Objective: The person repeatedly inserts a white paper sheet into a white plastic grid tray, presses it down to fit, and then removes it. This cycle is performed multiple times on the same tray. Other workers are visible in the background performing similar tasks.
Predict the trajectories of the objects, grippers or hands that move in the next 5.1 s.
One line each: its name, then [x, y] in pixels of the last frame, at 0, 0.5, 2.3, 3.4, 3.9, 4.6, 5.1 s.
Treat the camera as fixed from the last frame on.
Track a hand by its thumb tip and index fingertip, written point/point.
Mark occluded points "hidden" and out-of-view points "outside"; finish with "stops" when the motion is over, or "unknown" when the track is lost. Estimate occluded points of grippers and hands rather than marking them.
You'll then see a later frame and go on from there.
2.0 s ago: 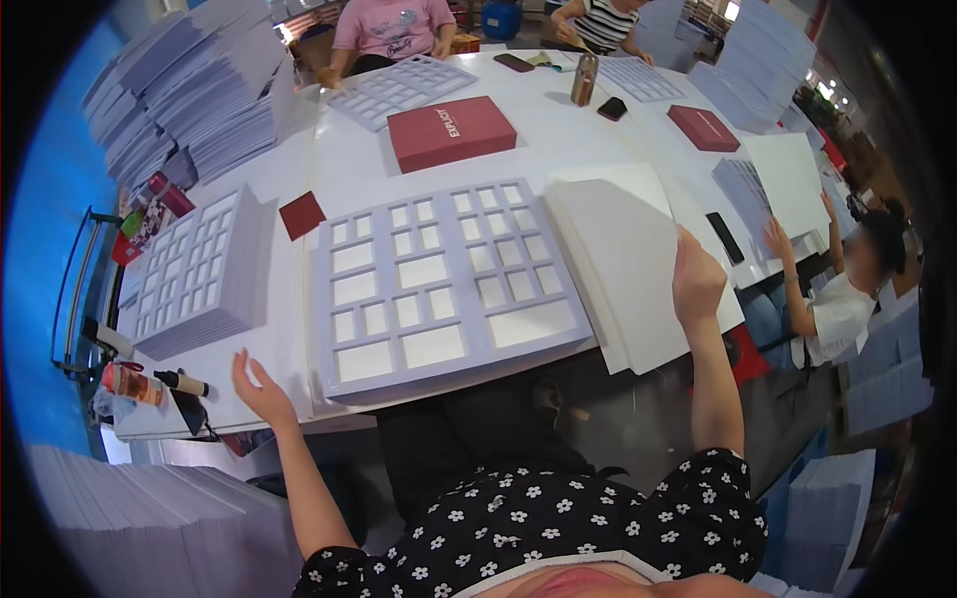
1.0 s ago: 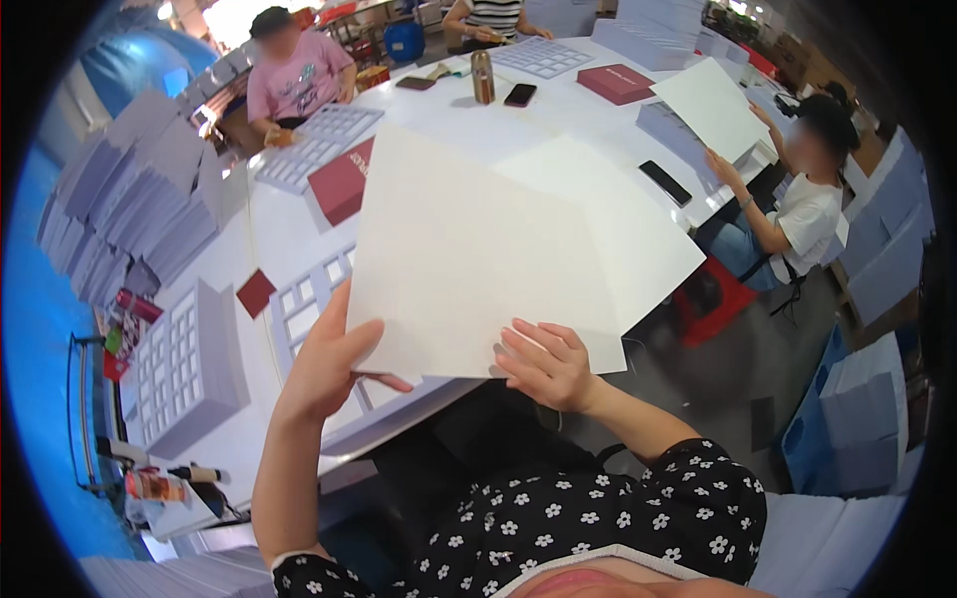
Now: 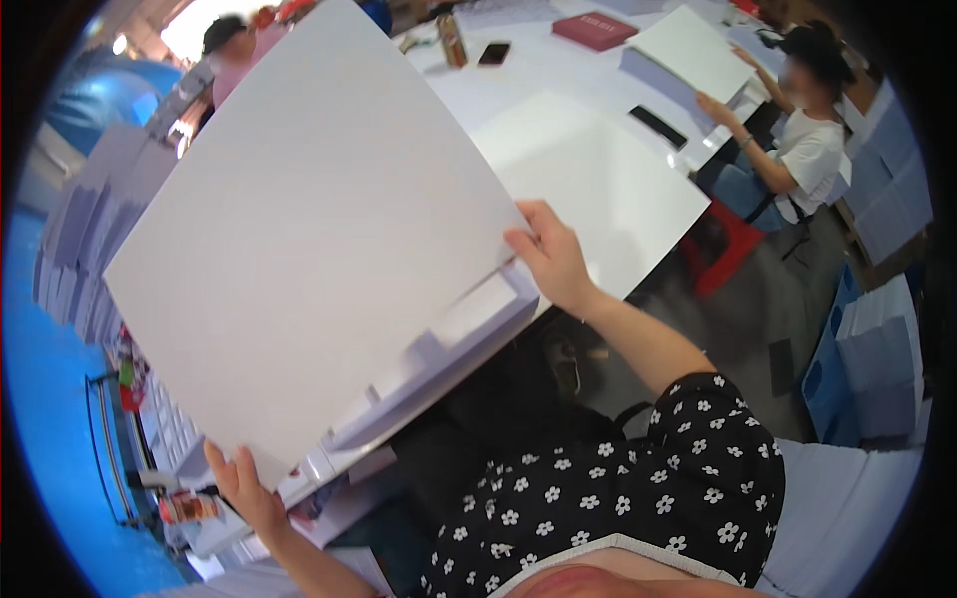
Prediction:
white paper sheet: [314, 247] [358, 286] [378, 303] [376, 317] [367, 315] [371, 320] [366, 326]
left hand: [243, 450]/[222, 421] [287, 422]/[273, 407] [296, 411]/[286, 395] [304, 414]/[291, 398] [309, 414]/[288, 397] [319, 414]/[300, 392] [317, 413]/[303, 391]
right hand: [509, 229]/[507, 210] [519, 263]/[511, 241] [532, 282]/[523, 248] [484, 391]/[462, 338] [481, 390]/[441, 359] [483, 379]/[443, 355] [483, 378]/[443, 356]

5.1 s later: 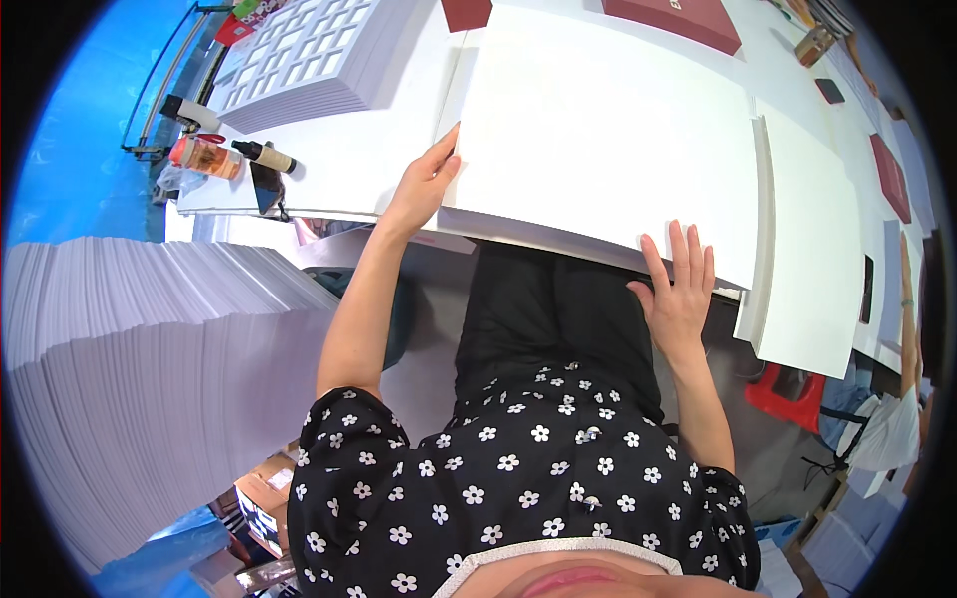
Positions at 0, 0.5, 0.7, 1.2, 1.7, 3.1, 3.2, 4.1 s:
white paper sheet: [606, 138] [638, 153] [662, 164] [679, 164] [675, 158] [661, 142] stops
left hand: [459, 157]/[462, 125] [447, 159]/[450, 133] [443, 157]/[446, 130] [438, 152]/[439, 128] [431, 152]/[433, 129] [479, 172]/[467, 134] [480, 172]/[467, 134] [447, 154]/[448, 137]
right hand: [637, 284]/[644, 238] [630, 287]/[642, 238] [625, 292]/[657, 238] [688, 279]/[735, 252] [711, 246]/[738, 218] [520, 55]/[540, 24] [501, 50]/[515, 21] [561, 143]/[571, 93]

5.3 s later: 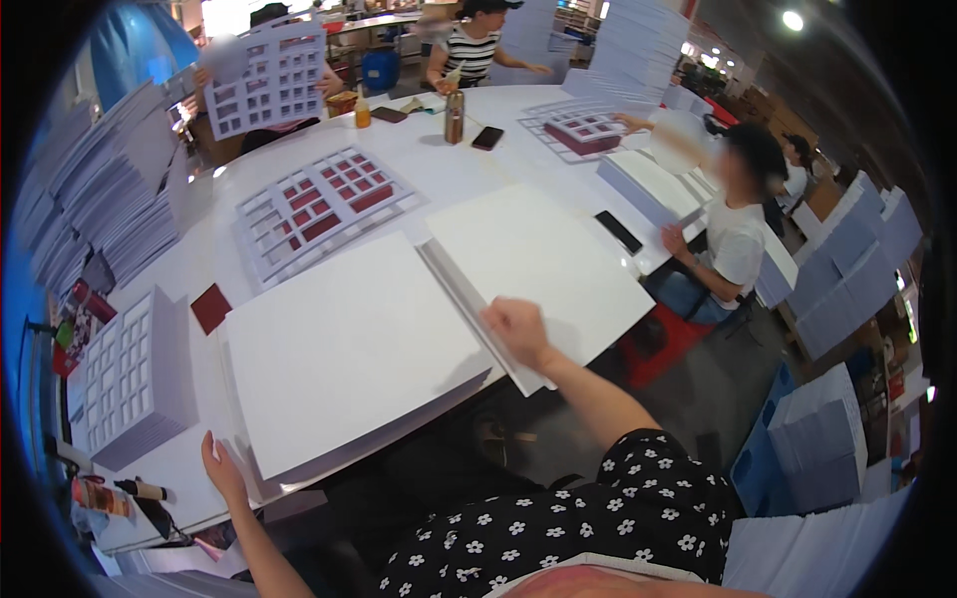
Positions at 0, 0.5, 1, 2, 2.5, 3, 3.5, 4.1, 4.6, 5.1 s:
white foam grid tray: [321, 206] [321, 206] [321, 206] [321, 206] [321, 206] [321, 206] [323, 207] [298, 220] [328, 350] [329, 347]
left hand: [218, 439]/[206, 430] [233, 443]/[216, 437] [234, 441]/[217, 433] [229, 443]/[213, 435] [233, 442]/[216, 434] [234, 446]/[216, 436] [236, 454]/[218, 443] [234, 443]/[218, 434] stops
right hand: [481, 312]/[496, 321] [518, 264]/[520, 258] [520, 268]/[521, 267] [514, 268]/[513, 268] [516, 267]/[517, 266] [403, 219]/[400, 187] [378, 233]/[342, 205] [366, 266]/[337, 218] [411, 415]/[368, 360] [405, 419]/[363, 366]

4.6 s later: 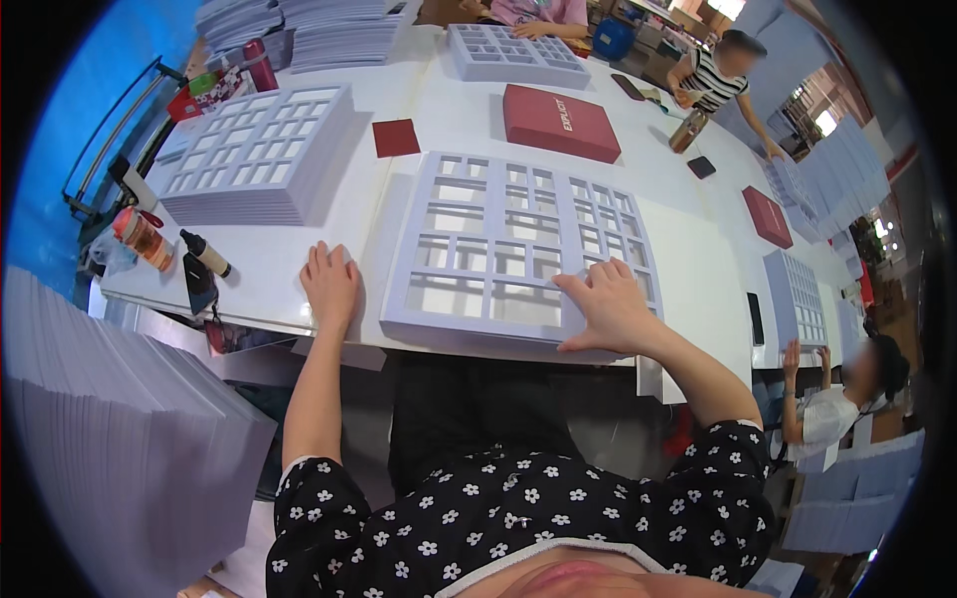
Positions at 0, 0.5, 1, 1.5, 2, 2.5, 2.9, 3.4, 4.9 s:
white paper sheet: [703, 299] [703, 299] [703, 299] [703, 299] [703, 299] [703, 299] [696, 306] [706, 303] [559, 235]
left hand: [349, 263]/[336, 245] [350, 262]/[338, 245] [308, 269]/[308, 257] [363, 319]/[352, 300] [359, 317]/[349, 312] [351, 315]/[345, 308] [342, 298]/[343, 287] [401, 317]/[411, 305] [388, 272]/[386, 249]
right hand: [568, 347]/[562, 280] [552, 346]/[548, 281] [633, 351]/[660, 318] [620, 354]/[630, 349] [619, 353]/[629, 353] [625, 358]/[635, 352] [642, 355]/[655, 352] [702, 369]/[704, 368] [655, 300]/[649, 291]

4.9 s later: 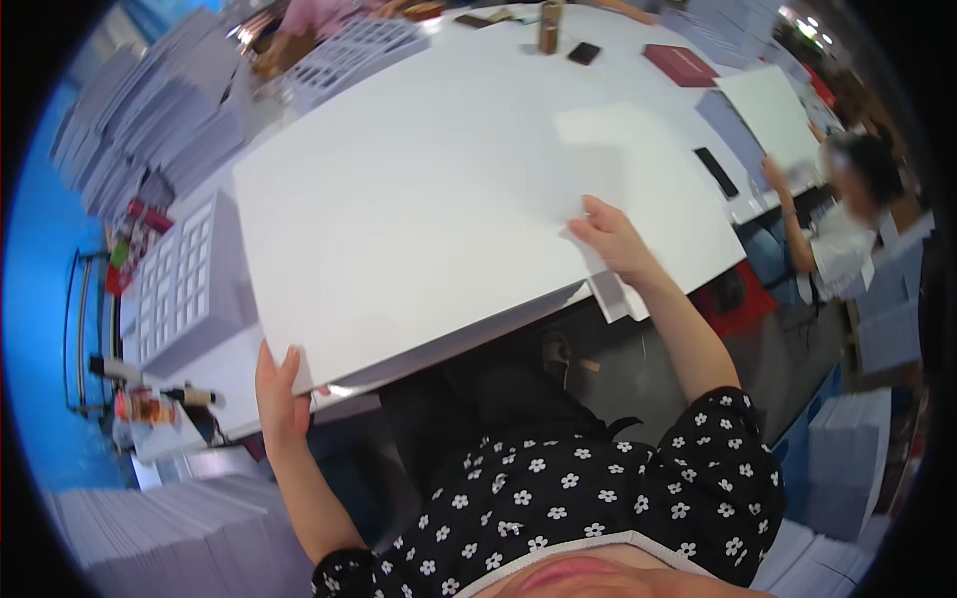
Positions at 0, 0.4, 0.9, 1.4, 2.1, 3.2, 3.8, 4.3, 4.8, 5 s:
white paper sheet: [419, 224] [401, 206] [400, 212] [426, 234] [432, 237] [421, 241] [424, 261] [418, 254] [410, 258] [411, 260]
left hand: [293, 347]/[290, 325] [289, 340]/[277, 318] [291, 339]/[280, 320] [298, 337]/[291, 317] [301, 336]/[292, 315] [304, 335]/[296, 315] [312, 338]/[295, 316] [323, 338]/[302, 312] stops
right hand: [569, 224]/[561, 216] [569, 219]/[563, 209] [566, 233]/[563, 216] [570, 264]/[566, 244] [566, 267]/[563, 245] [551, 316]/[553, 273] [550, 330]/[533, 297] [528, 339]/[523, 294] [475, 364]/[441, 329] [476, 360]/[442, 329]

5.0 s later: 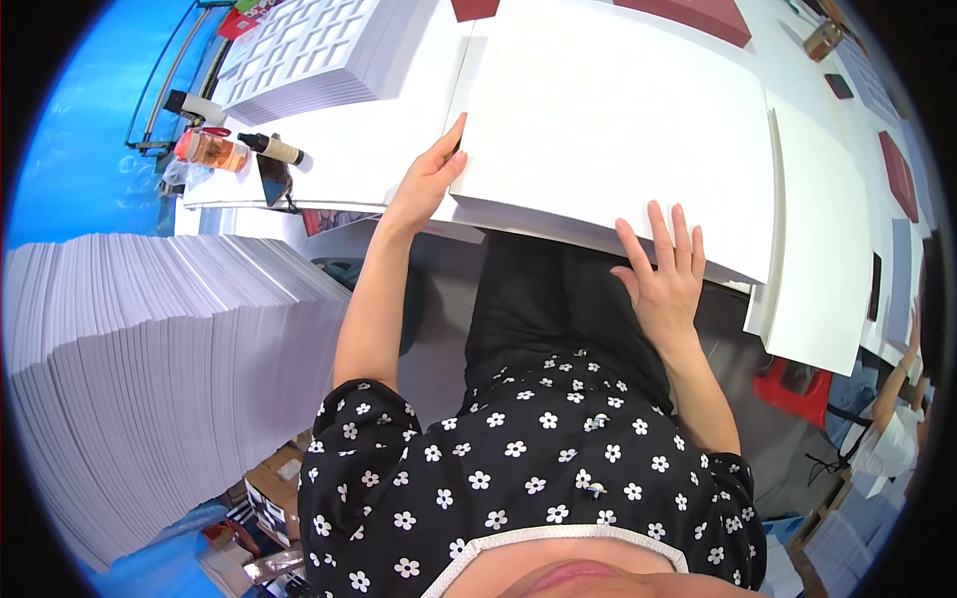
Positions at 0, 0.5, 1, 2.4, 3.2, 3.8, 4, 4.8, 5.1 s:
white paper sheet: [625, 132] [631, 134] [645, 147] [623, 133] stops
left hand: [468, 152]/[465, 119] [461, 157]/[456, 126] [438, 151]/[439, 122] [453, 163]/[454, 128] [469, 159]/[473, 128] [473, 154]/[479, 126] [476, 152]/[480, 126] [451, 153]/[460, 131] [441, 153]/[451, 130]
right hand: [621, 271]/[621, 222] [617, 273]/[621, 223] [648, 273]/[706, 227] [701, 81]/[731, 72] [499, 35]/[512, 8] [508, 213]/[484, 150] [500, 258]/[480, 183] [708, 289]/[761, 261] [775, 173]/[783, 164]

